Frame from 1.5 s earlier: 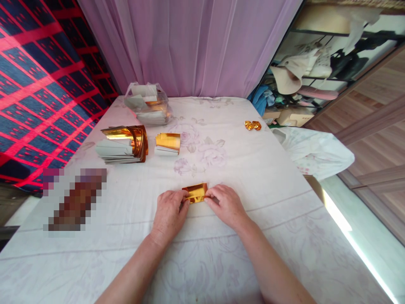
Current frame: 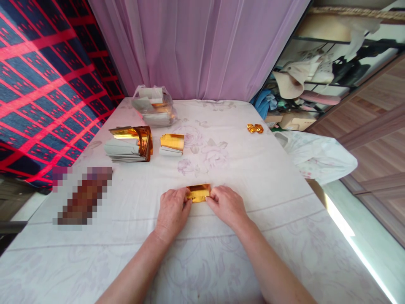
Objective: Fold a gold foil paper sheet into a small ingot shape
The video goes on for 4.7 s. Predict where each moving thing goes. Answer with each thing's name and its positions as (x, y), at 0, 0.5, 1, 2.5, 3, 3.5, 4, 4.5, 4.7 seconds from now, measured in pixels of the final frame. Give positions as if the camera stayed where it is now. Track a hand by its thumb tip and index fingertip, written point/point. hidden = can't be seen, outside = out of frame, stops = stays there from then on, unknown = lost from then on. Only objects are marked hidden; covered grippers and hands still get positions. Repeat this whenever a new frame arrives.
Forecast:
left hand: (187, 201)/(189, 195) (188, 200)/(192, 201) (196, 199)/(191, 201) (185, 201)/(191, 198) (190, 205)/(196, 201) (197, 218)/(197, 203) (186, 213)/(191, 203) (186, 201)/(187, 199) (192, 198)/(195, 192)
right hand: (210, 197)/(213, 202) (212, 197)/(211, 200) (203, 197)/(210, 197) (198, 212)/(195, 196) (209, 212)/(207, 194) (210, 212)/(207, 195) (211, 211)/(207, 195) (223, 173)/(218, 166) (224, 173)/(221, 165)

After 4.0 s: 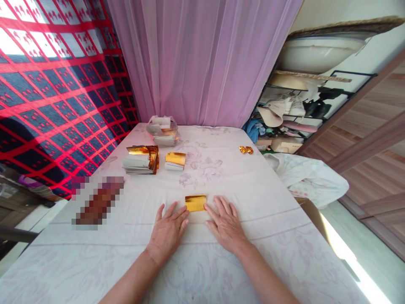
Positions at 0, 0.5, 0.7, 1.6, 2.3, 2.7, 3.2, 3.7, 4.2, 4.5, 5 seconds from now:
left hand: (186, 219)/(190, 212) (186, 208)/(187, 208) (191, 207)/(194, 202) (186, 203)/(186, 205) (186, 203)/(187, 202) stops
right hand: (208, 221)/(205, 206) (217, 184)/(214, 179) (219, 184)/(216, 178) (222, 183)/(219, 178) (221, 185)/(219, 178) (222, 184)/(221, 183) (224, 183)/(224, 183) (225, 183)/(225, 181) (226, 183)/(226, 182) (221, 185)/(220, 184) (221, 185)/(217, 184)

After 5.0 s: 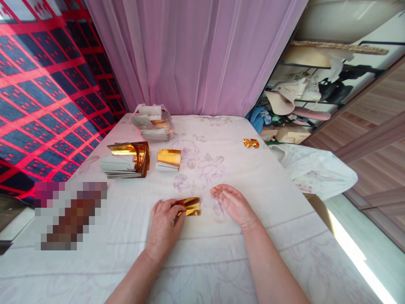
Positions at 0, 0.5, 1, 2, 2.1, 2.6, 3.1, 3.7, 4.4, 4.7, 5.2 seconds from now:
gold foil paper sheet: (189, 207) (188, 207) (188, 206) (191, 204) (191, 204) (191, 204) (192, 204) (193, 205) (197, 206) stops
left hand: (181, 211)/(185, 211) (183, 214)/(185, 211) (183, 212)/(185, 211) (185, 215)/(186, 212) (185, 216)/(185, 213) (182, 214)/(184, 212) (178, 212)/(182, 205) (182, 211)/(184, 210) (185, 217)/(193, 212) (186, 218)/(193, 210) (188, 219)/(193, 209)
right hand: (223, 191)/(219, 189) (221, 193)/(219, 188) (213, 198)/(209, 196) (205, 205)/(198, 209) (204, 207)/(199, 210) (205, 206)/(202, 205) (207, 206)/(202, 193) (205, 201)/(203, 202) (207, 199)/(201, 193) (207, 198)/(203, 189) (208, 199)/(206, 190)

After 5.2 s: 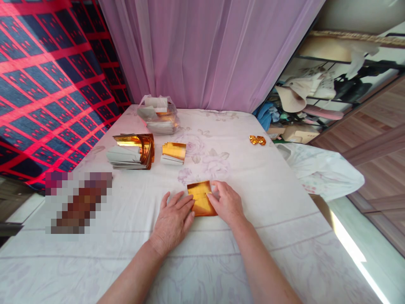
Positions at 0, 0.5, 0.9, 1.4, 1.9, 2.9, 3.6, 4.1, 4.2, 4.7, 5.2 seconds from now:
left hand: (192, 212)/(197, 203) (197, 216)/(197, 202) (198, 217)/(197, 202) (198, 215)/(196, 202) (195, 217)/(193, 205) (208, 231)/(208, 209) stops
right hand: (212, 193)/(210, 185) (202, 196)/(204, 200) (205, 195)/(204, 194) (222, 202)/(209, 200) (211, 208)/(208, 208) (210, 201)/(211, 206) (210, 201)/(211, 205) (209, 201)/(211, 205) (209, 202)/(211, 205) (209, 201)/(211, 205) (210, 201)/(211, 196)

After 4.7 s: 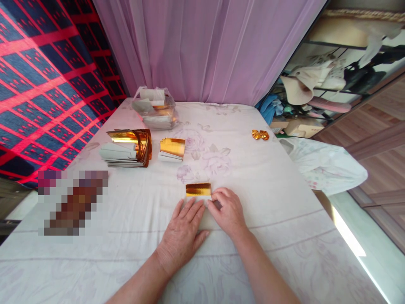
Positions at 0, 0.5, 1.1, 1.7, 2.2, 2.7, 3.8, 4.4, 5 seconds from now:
left hand: (205, 231)/(207, 206) (206, 231)/(207, 206) (205, 231)/(206, 207) (207, 230)/(205, 208) (208, 229)/(207, 207) (197, 229)/(197, 209) (191, 228)/(191, 211) stops
right hand: (209, 200)/(211, 203) (211, 200)/(211, 194) (209, 201)/(209, 200) (214, 204)/(210, 202) (209, 201)/(209, 201) (209, 201)/(209, 200) (197, 202)/(197, 206) (200, 209)/(196, 197) (205, 218)/(206, 196)

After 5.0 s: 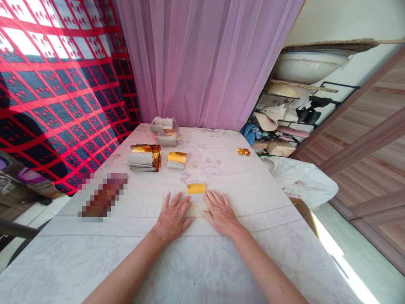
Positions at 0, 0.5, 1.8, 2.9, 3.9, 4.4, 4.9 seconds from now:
left hand: (193, 217)/(192, 205) (194, 215)/(192, 206) (191, 201)/(193, 195) (191, 201)/(193, 194) (190, 206)/(193, 198) (187, 200)/(191, 198) (188, 197)/(191, 198)
right hand: (204, 211)/(204, 195) (203, 212)/(202, 197) (204, 211)/(202, 197) (208, 199)/(204, 193) (208, 203)/(204, 202) (209, 199)/(208, 198) (209, 199)/(208, 197)

